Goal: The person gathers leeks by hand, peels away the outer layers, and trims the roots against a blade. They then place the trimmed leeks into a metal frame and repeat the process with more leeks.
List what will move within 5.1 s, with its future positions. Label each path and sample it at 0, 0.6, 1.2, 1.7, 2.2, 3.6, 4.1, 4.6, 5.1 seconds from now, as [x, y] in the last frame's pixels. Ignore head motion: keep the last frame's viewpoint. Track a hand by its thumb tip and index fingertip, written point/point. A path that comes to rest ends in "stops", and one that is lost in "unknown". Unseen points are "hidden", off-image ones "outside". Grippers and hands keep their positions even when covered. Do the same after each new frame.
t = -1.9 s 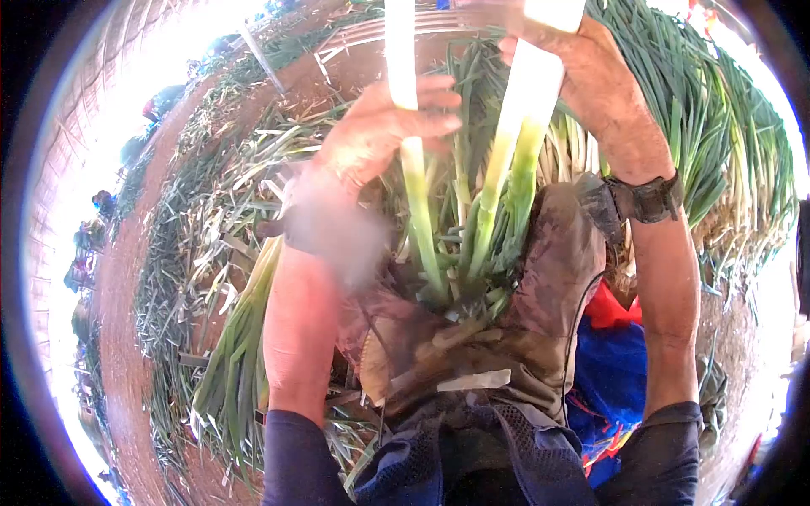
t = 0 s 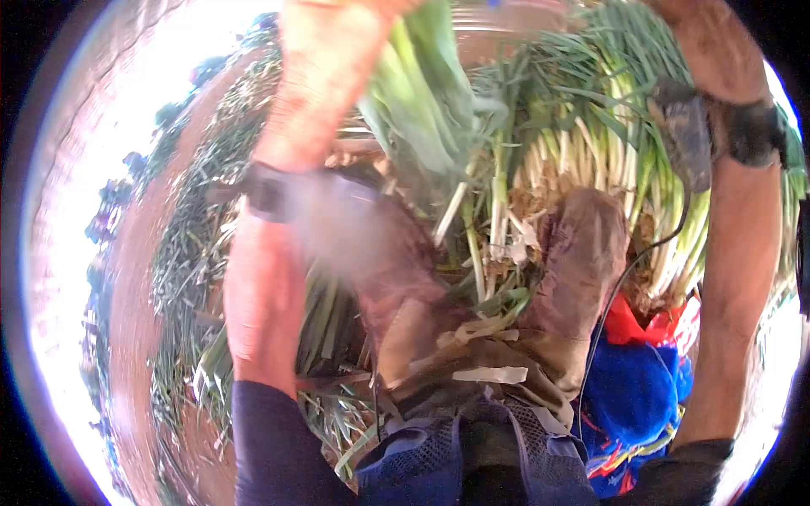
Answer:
bunch of leeks: [411, 51] [93, 285] [217, 267] [261, 242] [286, 221] [289, 205] [276, 234] [285, 211] hidden
left hand: outside [86, 287]/[82, 268] [204, 312]/[195, 297] [246, 266]/[245, 255] [273, 244]/[271, 241] [281, 240]/[275, 240] [272, 266]/[264, 257] [288, 222]/[289, 197] [289, 220]/[282, 211]

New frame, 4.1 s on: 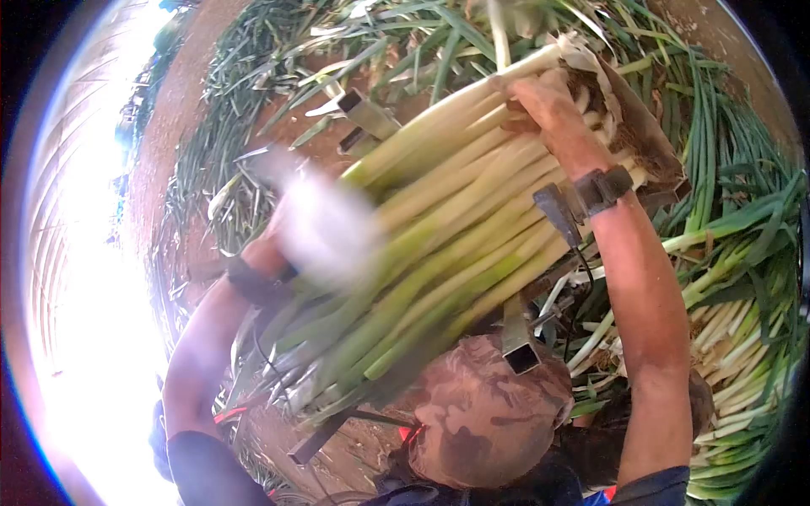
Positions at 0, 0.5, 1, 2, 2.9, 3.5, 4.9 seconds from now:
bunch of leeks: [380, 161] [421, 129] hidden hidden hidden hidden hidden
left hand: [348, 204]/[342, 169] [416, 152]/[445, 103] [418, 127]/[414, 99] [374, 189]/[409, 137] [676, 469]/[692, 454] [667, 453]/[685, 440] [642, 477]/[658, 465]
right hand: [496, 82]/[509, 75] [492, 97]/[505, 85] [589, 66]/[590, 75] [629, 364]/[636, 353] [729, 387]/[734, 382] [751, 355]/[766, 349] [714, 400]/[716, 395]

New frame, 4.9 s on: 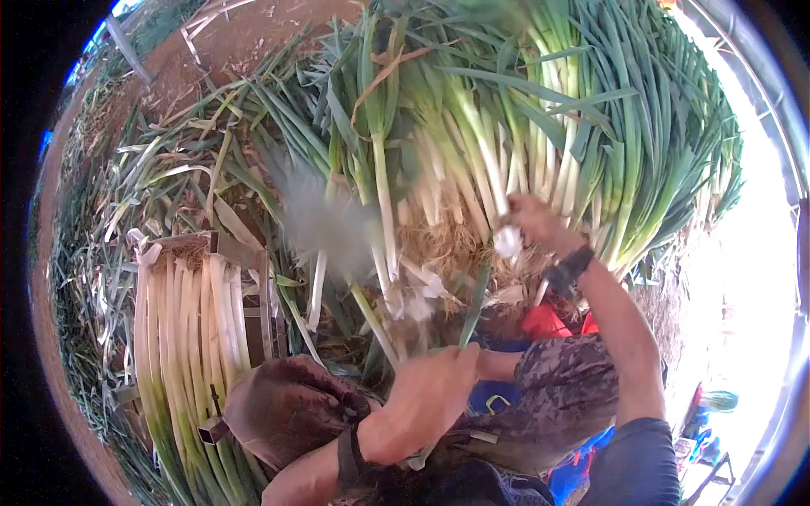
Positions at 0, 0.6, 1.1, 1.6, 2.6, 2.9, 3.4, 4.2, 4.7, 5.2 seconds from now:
bunch of leeks: [487, 158] [391, 265] [422, 198] [472, 288] [485, 240] [570, 324] [641, 290] [662, 304] [612, 250] [599, 245]
left hand: [469, 379]/[470, 354] [410, 291]/[414, 295] [456, 286]/[428, 247] [482, 327]/[474, 320] [491, 309]/[483, 286] [582, 344]/[571, 317] [641, 357]/[631, 341] [630, 387]/[623, 374] [613, 361]/[601, 341] [607, 358]/[599, 335]
right hand: [500, 220]/[505, 211] [448, 405]/[445, 388] [514, 313]/[510, 306] [548, 259]/[547, 259] [773, 346]/[776, 318] [671, 321]/[667, 312] [612, 250]/[618, 247] [698, 309]/[674, 276] [606, 255]/[617, 250] [568, 267]/[572, 261]

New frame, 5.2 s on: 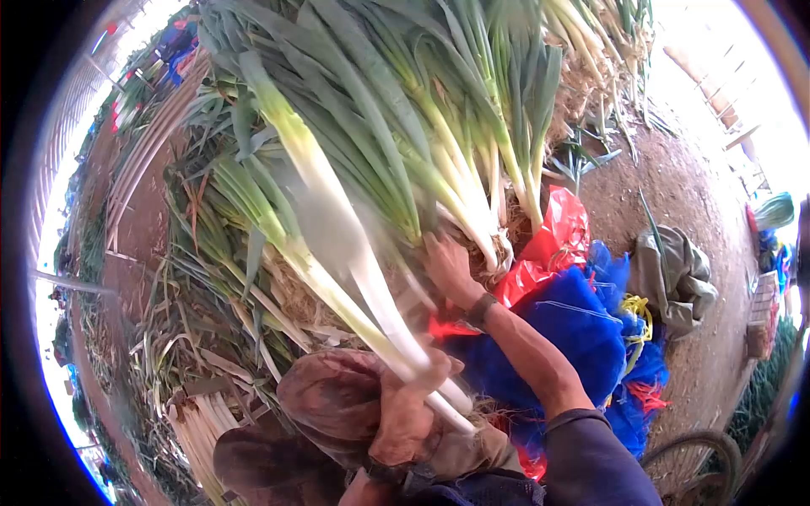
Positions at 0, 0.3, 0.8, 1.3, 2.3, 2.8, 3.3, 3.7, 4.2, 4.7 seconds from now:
bunch of leeks: [335, 253] [340, 258] [356, 256] [376, 262] [393, 279] [384, 273] [393, 262] [403, 268] [397, 310] [398, 328]
left hand: [445, 362]/[428, 335] [439, 360]/[423, 334] [455, 360]/[442, 339] [459, 362]/[445, 340] [465, 368]/[454, 344] [462, 360]/[449, 346] [485, 343]/[470, 332] [487, 356]/[474, 341] [460, 377]/[451, 350] [428, 410]/[424, 377]
right hand: [417, 249]/[424, 237] [487, 206]/[488, 204] [495, 174]/[505, 173] [514, 206]/[508, 208] [472, 294]/[464, 293] [534, 220]/[546, 210] [567, 198]/[575, 198] [599, 178]/[605, 178] [555, 204]/[559, 198] [438, 286]/[433, 292]

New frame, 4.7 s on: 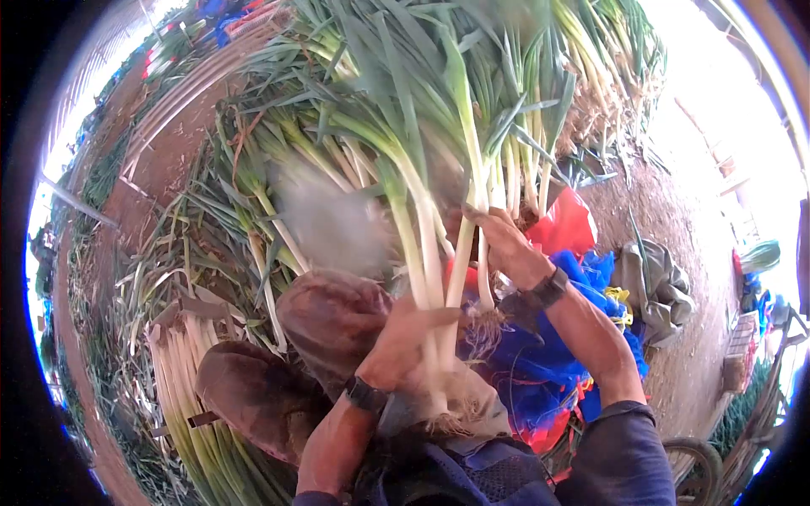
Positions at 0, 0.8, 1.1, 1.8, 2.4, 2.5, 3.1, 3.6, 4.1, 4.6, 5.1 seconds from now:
bunch of leeks: [430, 240] [316, 323] [262, 361] [196, 258] [260, 262] [261, 277] [241, 258] [50, 312] [167, 477] [187, 417] [186, 408]
left hand: [451, 307]/[446, 286] [336, 419]/[333, 363] [288, 477]/[277, 436] [237, 341]/[241, 310] [288, 340]/[293, 314] [299, 349]/[304, 315] [308, 316]/[204, 284] unknown
right hand: [466, 216]/[459, 224] [378, 346]/[356, 307] [266, 408]/[221, 432] [166, 315]/[163, 292] [184, 232]/[186, 221] [172, 267]/[172, 244] [141, 318]/[130, 273] unknown

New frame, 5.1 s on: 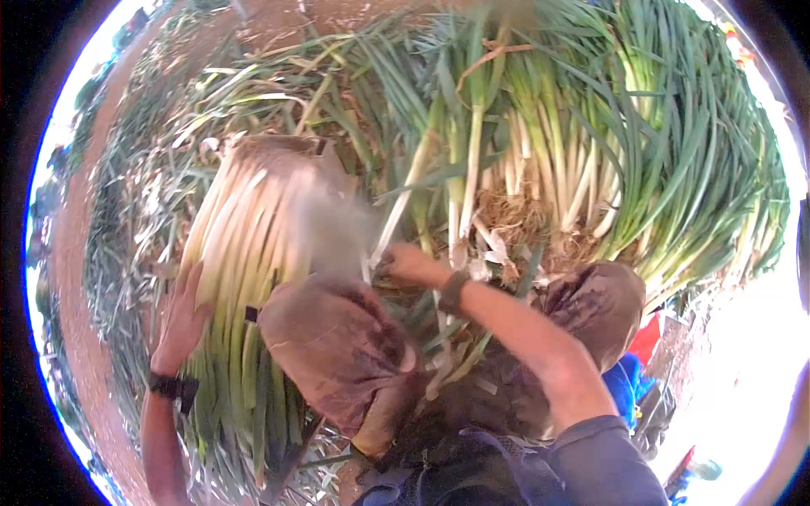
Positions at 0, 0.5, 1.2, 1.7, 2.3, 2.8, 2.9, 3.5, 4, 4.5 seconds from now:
bunch of leeks: hidden hidden [543, 151] [539, 148] [553, 179] [578, 220] [571, 275] [534, 451] [679, 406] [682, 392]
left hand: [207, 301]/[195, 259] [212, 311]/[209, 270] [211, 310]/[213, 275] [213, 309]/[214, 274] [211, 314]/[205, 264] [191, 410]/[164, 351] [279, 458]/[265, 410] [531, 439]/[553, 427] [675, 415]/[690, 364] [629, 359]/[636, 292]
right hand: [382, 266]/[387, 260] [459, 219]/[474, 212] [551, 197]/[564, 179] [547, 202]/[563, 188] [560, 232]/[559, 212] [597, 296]/[577, 272] [590, 346]/[566, 319] outside/[565, 480] [742, 428]/[745, 331] unknown

